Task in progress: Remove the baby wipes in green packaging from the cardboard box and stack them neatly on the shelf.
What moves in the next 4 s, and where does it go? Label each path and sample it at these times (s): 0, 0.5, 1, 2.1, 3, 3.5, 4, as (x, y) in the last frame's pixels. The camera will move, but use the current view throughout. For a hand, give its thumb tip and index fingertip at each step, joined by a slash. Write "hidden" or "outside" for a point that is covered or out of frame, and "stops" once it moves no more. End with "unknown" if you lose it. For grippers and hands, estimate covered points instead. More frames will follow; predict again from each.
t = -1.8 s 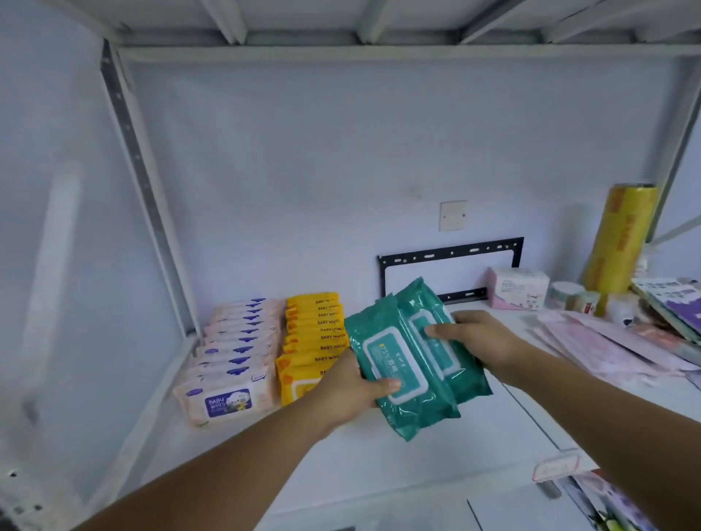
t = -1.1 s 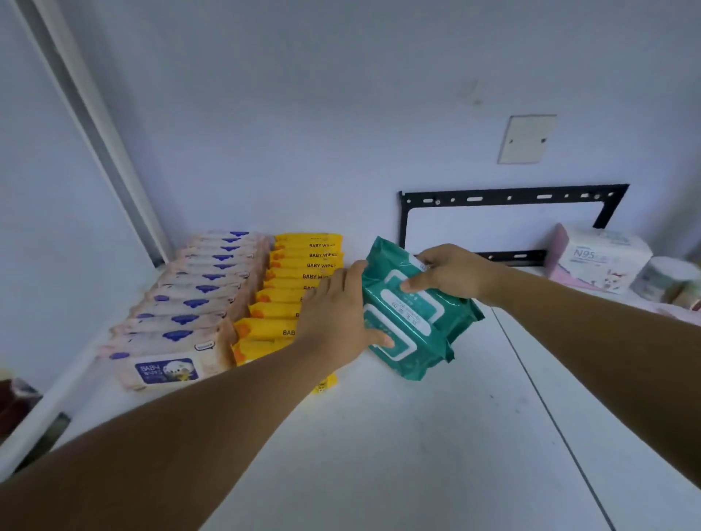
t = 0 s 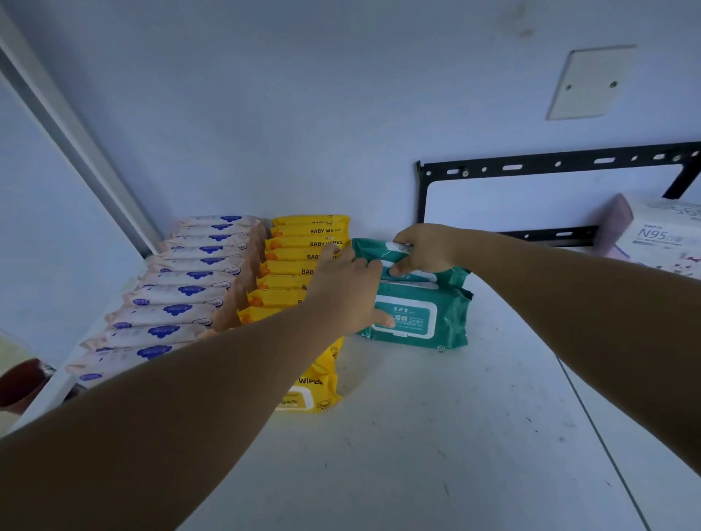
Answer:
green baby wipes pack: (413, 314) (407, 308) (406, 305) (388, 371) hidden hidden hidden
green baby wipes pack: (407, 266) (400, 267) (405, 265) (383, 333) hidden hidden hidden
left hand: (398, 314)/(369, 275) (390, 306)/(362, 270) (382, 297)/(358, 269) (403, 493)/(395, 434) outside outside outside
right hand: (389, 274)/(398, 266) (391, 271)/(390, 268) (390, 261)/(399, 253) (506, 463)/(514, 423) outside outside outside

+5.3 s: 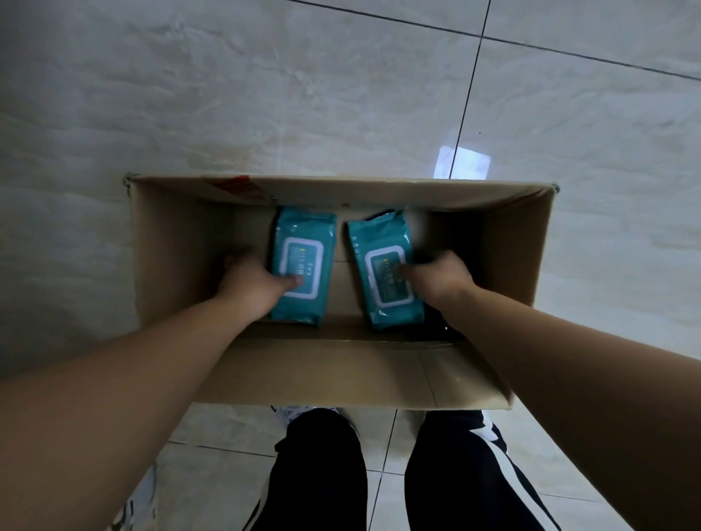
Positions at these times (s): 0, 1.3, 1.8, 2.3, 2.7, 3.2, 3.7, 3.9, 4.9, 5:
green baby wipes pack: (301, 267) (318, 296) hidden hidden hidden hidden hidden hidden hidden hidden
green baby wipes pack: (387, 272) (404, 306) hidden hidden hidden hidden hidden hidden hidden hidden
left hand: (313, 277)/(273, 268) (325, 324)/(326, 310) unknown
right hand: (394, 269)/(405, 267) (402, 293)/(410, 296) unknown

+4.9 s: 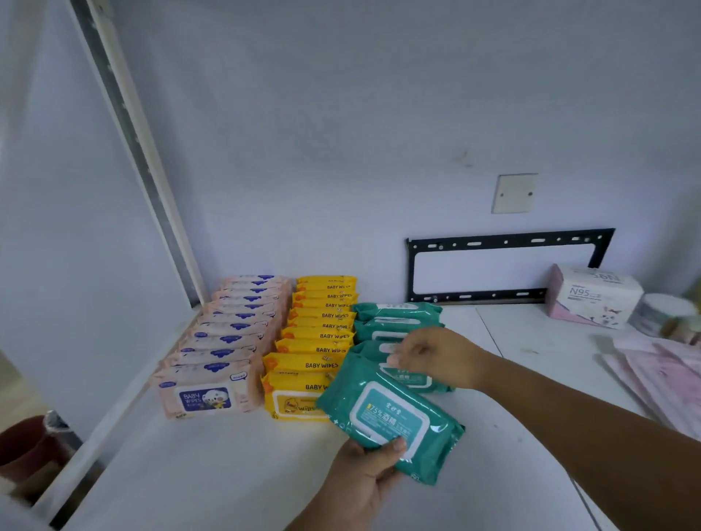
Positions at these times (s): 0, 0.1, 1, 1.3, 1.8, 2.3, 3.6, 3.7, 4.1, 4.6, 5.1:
green baby wipes pack: (391, 416) (393, 411) (405, 400) (409, 398) (412, 393) (412, 392) (406, 392) stops
left hand: (416, 450)/(409, 417) (418, 441)/(408, 406) (407, 414)/(410, 414) (406, 407)/(412, 414) (395, 393)/(412, 401) (409, 401)/(413, 389) (400, 397)/(407, 393) (399, 396)/(407, 391) (366, 412)/(374, 414) (329, 403)/(339, 403) (254, 419)/(267, 421)
right hand: (386, 359)/(401, 368) (394, 394)/(407, 390) (411, 400)/(408, 372) (395, 329)/(403, 317) (370, 287)/(379, 310) (378, 322)/(378, 314) (449, 334)/(429, 340) (445, 333)/(424, 341) (465, 329)/(453, 337) (419, 399)/(410, 409) (350, 438)/(344, 443)

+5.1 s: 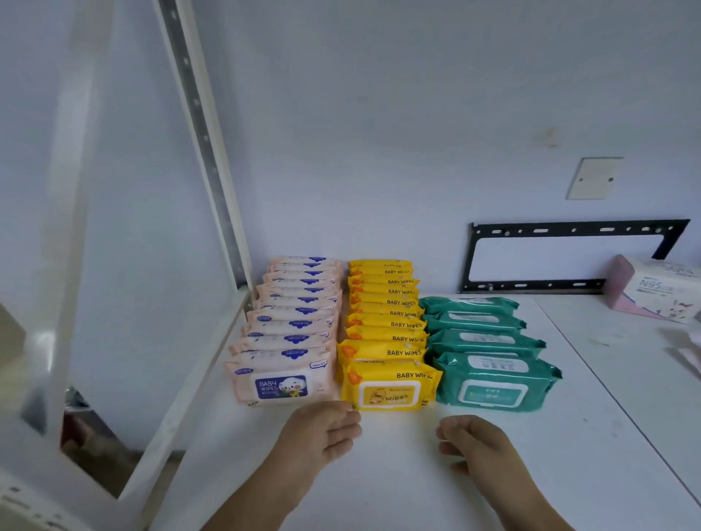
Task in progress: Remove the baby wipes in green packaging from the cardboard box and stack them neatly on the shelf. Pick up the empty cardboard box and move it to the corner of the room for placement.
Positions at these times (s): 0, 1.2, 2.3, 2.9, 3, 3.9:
left hand: (344, 411)/(354, 412) (294, 401)/(294, 402) outside outside outside outside
right hand: (446, 431)/(440, 436) (392, 409)/(384, 416) outside outside outside outside

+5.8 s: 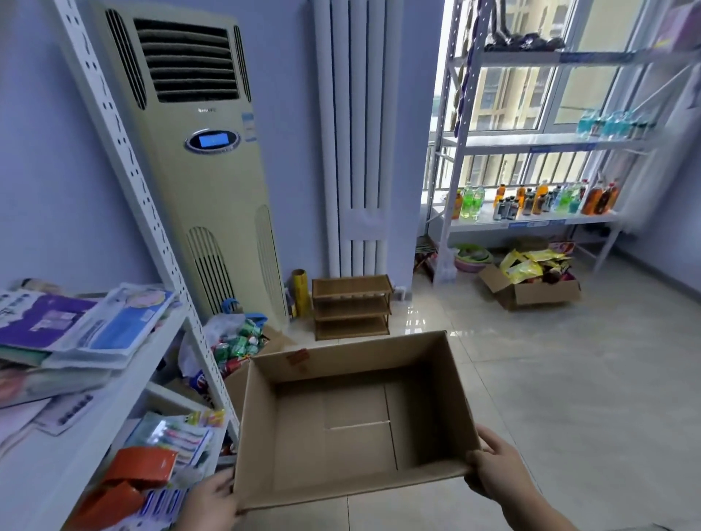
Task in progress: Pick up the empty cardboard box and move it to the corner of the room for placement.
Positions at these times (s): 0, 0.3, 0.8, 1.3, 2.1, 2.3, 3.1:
open cardboard box: hidden (350, 361) (375, 306) (380, 267) (356, 246) (354, 252) (353, 263)

